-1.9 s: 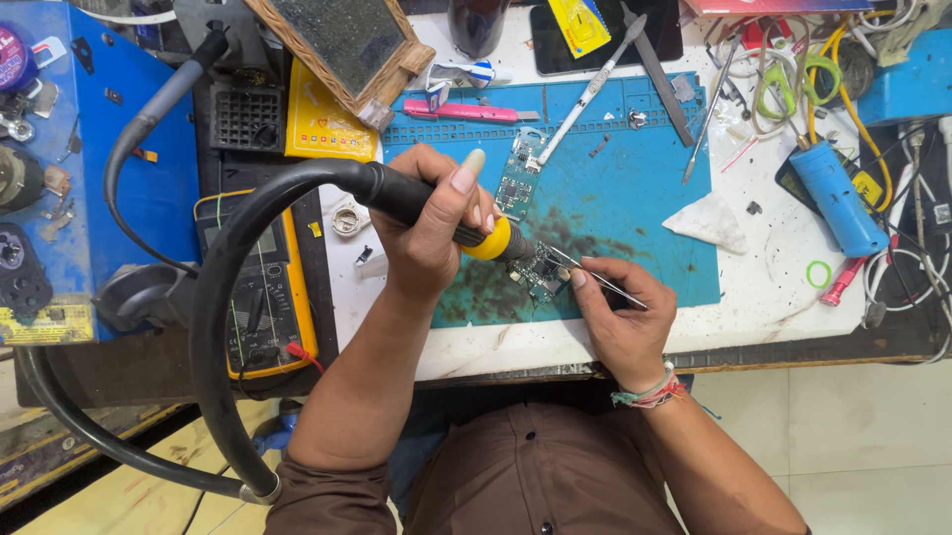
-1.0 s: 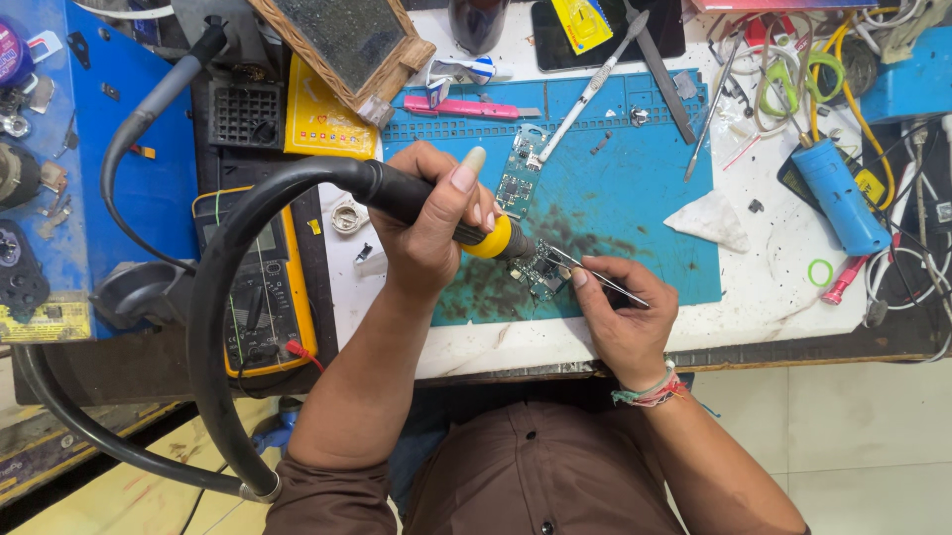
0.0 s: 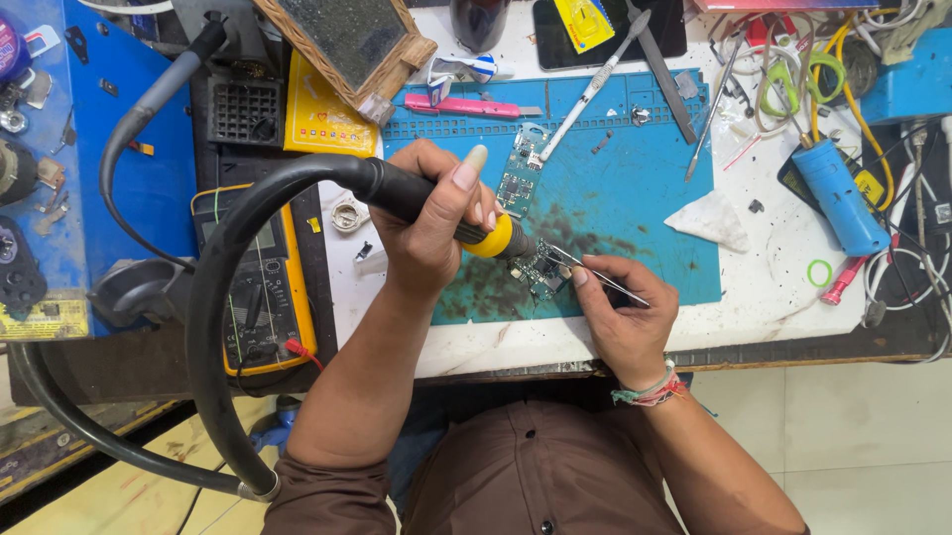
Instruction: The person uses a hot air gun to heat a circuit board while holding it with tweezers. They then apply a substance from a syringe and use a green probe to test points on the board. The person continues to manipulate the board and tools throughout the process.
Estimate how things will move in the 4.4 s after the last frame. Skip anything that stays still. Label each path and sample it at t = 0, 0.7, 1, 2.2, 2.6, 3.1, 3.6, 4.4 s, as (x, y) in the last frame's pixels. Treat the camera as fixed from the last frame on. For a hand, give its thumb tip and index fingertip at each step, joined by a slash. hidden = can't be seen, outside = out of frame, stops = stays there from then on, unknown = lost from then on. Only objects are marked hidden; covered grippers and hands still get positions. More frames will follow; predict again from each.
black hot air gun with yellow collar and hose: (492, 236) (491, 236) (492, 237) (493, 237) (493, 238) (492, 239) (483, 328) (113, 285)
curved metal tweezers: (601, 275) (600, 274) (601, 275) (601, 275) (601, 276) (603, 275) (611, 275) (596, 296)
left hand: (466, 170)/(459, 194) (466, 167)/(457, 194) (467, 168)/(459, 195) (467, 170)/(458, 193) (466, 169)/(457, 194) (465, 170)/(455, 196) (408, 297)/(420, 313) (97, 390)/(167, 350)
right hand: (579, 272)/(585, 259) (581, 272)/(586, 259) (580, 271)/(586, 258) (579, 271)/(585, 258) (580, 272)/(586, 258) (583, 272)/(590, 258) (594, 272)/(598, 258) (579, 293)/(580, 277)

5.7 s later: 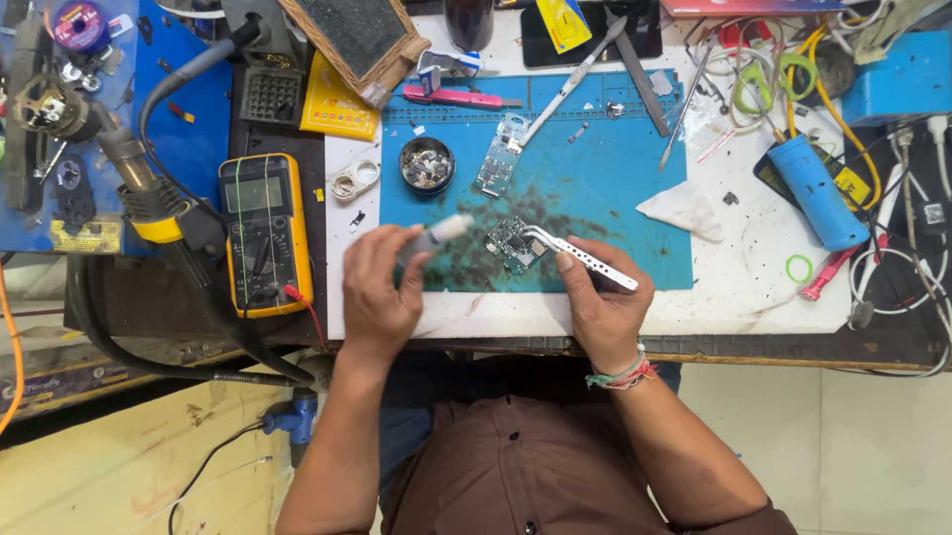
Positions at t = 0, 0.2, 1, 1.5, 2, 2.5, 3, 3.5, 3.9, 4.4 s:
curved metal tweezers: (585, 259) (590, 266) (577, 262) (571, 264) (575, 258) (569, 257) stops
clear plastic syringe with white paste: (428, 241) (452, 254) (463, 248) (463, 248) (453, 242) (457, 245) stops
left hand: (429, 252)/(416, 229) (450, 264)/(441, 241) (460, 262)/(453, 238) (459, 261)/(452, 239) (454, 255)/(443, 231) (453, 256)/(446, 232) (451, 257)/(448, 233) stops
right hand: (565, 259)/(572, 241) (566, 263)/(572, 249) (555, 261)/(557, 247) (547, 262)/(553, 245) (551, 255)/(556, 235) (546, 257)/(551, 238) (541, 257)/(547, 238) stops

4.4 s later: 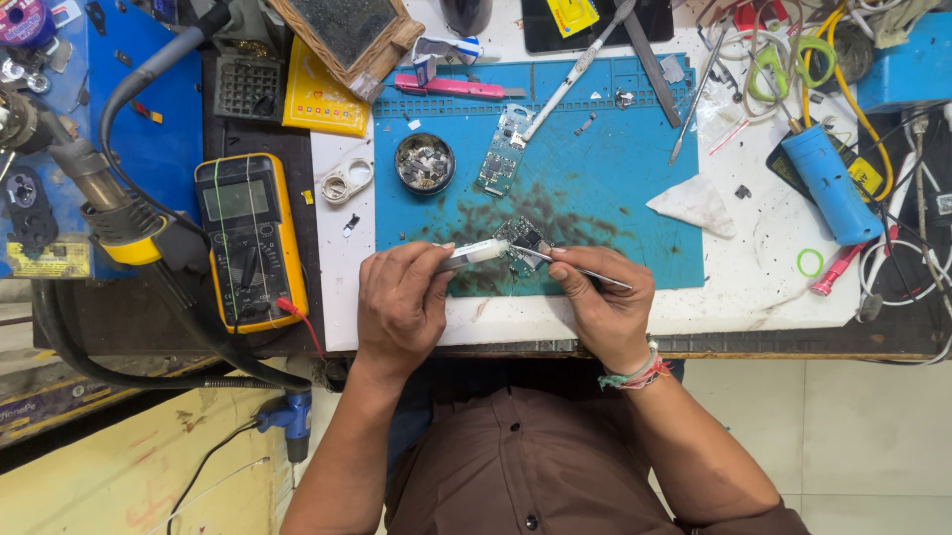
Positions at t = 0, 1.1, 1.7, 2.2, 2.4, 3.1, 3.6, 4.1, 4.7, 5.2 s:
curved metal tweezers: (577, 269) (586, 265) (589, 253) (586, 254) (585, 254) (581, 254) stops
clear plastic syringe with white paste: (460, 256) (421, 236) stops
left hand: (449, 269)/(446, 245) (526, 280)/(493, 239) (532, 275)/(487, 229) stops
right hand: (551, 269)/(555, 251) (566, 255)/(569, 235) (568, 250)/(573, 232) (564, 249)/(570, 233) (563, 249)/(569, 232) (560, 251)/(563, 234) stops

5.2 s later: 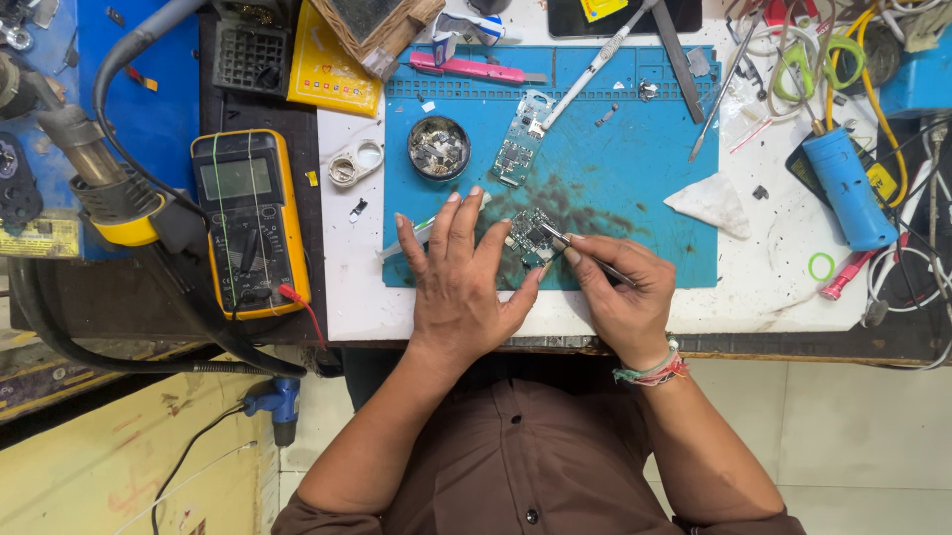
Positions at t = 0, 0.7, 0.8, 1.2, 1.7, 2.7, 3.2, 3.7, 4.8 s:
black hot air gun with yellow collar and hose: (126, 230) (126, 230) (126, 230) (117, 237) (84, 202) (442, 287) (454, 198) (484, 200) (483, 201)
curved metal tweezers: (593, 259) (611, 250) (612, 250) (619, 238) (613, 248) (581, 214) (581, 214) (581, 214) (598, 247)
left hand: (539, 273)/(502, 224) (531, 291)/(508, 226) (506, 305)/(484, 256) (196, 317)/(167, 319) (202, 316)/(165, 318) (380, 415)/(346, 324) (336, 188)/(352, 195) (467, 109)/(447, 132) (474, 131)/(454, 155)
right hand: (573, 254)/(575, 235) (598, 245)/(604, 230) (602, 245)/(607, 229) (611, 241)/(606, 217) (599, 271)/(600, 241) (474, 370)/(500, 357) (561, 265)/(575, 220) (551, 268)/(564, 209) (572, 255)/(585, 227)

